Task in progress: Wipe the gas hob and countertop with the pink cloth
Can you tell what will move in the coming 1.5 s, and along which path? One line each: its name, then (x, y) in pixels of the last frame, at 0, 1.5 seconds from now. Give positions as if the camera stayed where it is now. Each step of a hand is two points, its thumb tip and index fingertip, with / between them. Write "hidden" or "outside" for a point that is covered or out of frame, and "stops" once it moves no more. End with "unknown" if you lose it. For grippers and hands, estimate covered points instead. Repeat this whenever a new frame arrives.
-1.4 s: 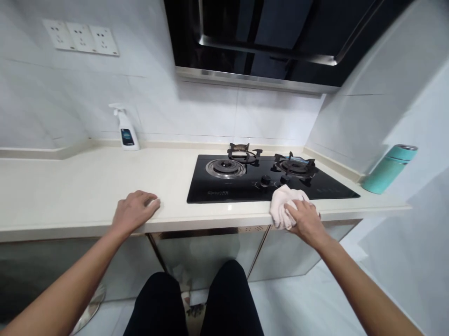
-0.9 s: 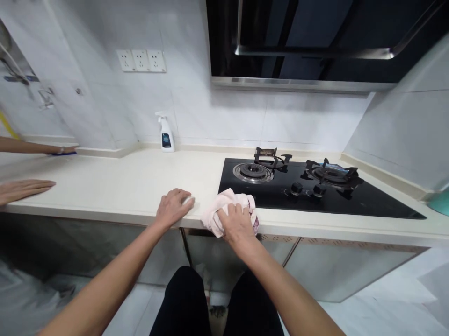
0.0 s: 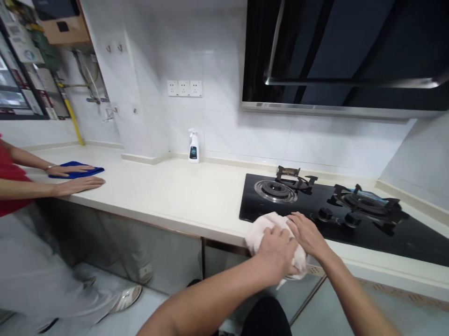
pink cloth: (272, 241) (221, 236)
left hand: (297, 268)/(289, 242) (231, 253)/(229, 228)

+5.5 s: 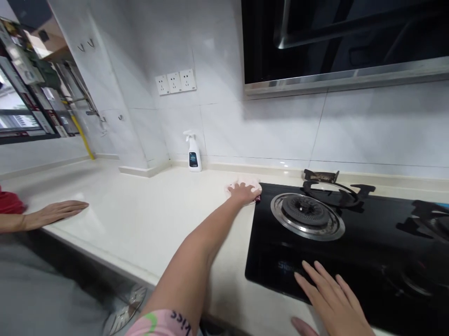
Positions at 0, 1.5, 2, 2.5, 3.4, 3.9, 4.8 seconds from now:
pink cloth: (245, 188) (256, 208) (285, 188) (269, 194) (280, 271) (316, 273) (170, 265)
left hand: (262, 193)/(255, 187) (270, 209)/(264, 199) (297, 185)/(295, 186) (281, 190)/(277, 188) (288, 292)/(292, 272) (384, 324)/(360, 284) (172, 297)/(177, 269)
right hand: (295, 319)/(291, 278) outside/(346, 295) unknown

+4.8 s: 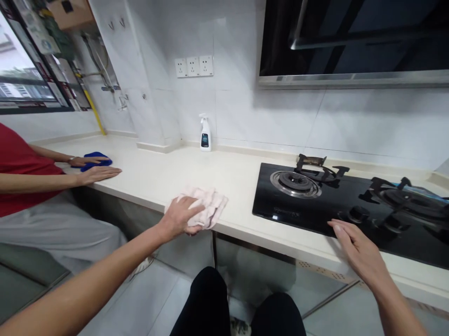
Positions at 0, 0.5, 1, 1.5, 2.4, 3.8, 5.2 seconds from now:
pink cloth: (199, 207) (267, 228) (299, 234) (362, 252) (330, 238) (352, 192) (435, 238)
left hand: (201, 225)/(203, 210) (294, 254)/(287, 235) (273, 249)/(277, 222) (251, 229)/(256, 217) (252, 228)/(254, 217) (252, 232)/(252, 220) unknown
right hand: (334, 228)/(327, 225) (349, 227)/(333, 223) (281, 255)/(282, 226) (349, 259)/(354, 247) (341, 225)/(345, 235) (336, 180)/(343, 178) (434, 239)/(448, 243)

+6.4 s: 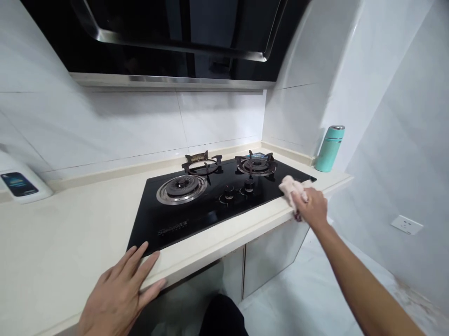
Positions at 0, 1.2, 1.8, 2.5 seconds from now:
pink cloth: (293, 193) (238, 258) (216, 261) (182, 267)
left hand: (156, 278)/(159, 253) (165, 274)/(159, 256) (165, 273)/(161, 257) outside/(197, 293)
right hand: (293, 193)/(298, 197) (225, 260)/(236, 243) unknown

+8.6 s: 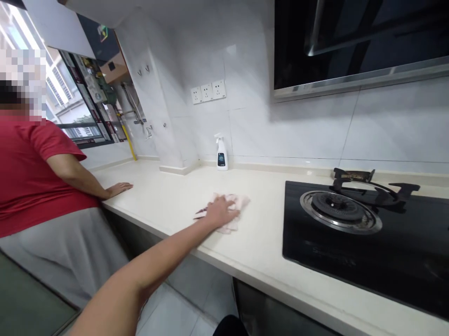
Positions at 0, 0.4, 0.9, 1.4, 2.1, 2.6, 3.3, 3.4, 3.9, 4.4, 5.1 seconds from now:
pink cloth: (224, 211) (215, 227) (252, 195) (263, 235) (287, 222) (348, 267) (368, 294) (378, 311) (310, 283) outside (312, 284)
left hand: (238, 214)/(234, 206) (228, 230)/(229, 219) (267, 192)/(261, 189) (278, 236)/(278, 229) (303, 226)/(301, 218) (391, 283)/(383, 262) outside/(421, 294) outside/(391, 274) (270, 249)/(269, 238) (277, 258)/(274, 244) (265, 253)/(270, 237)

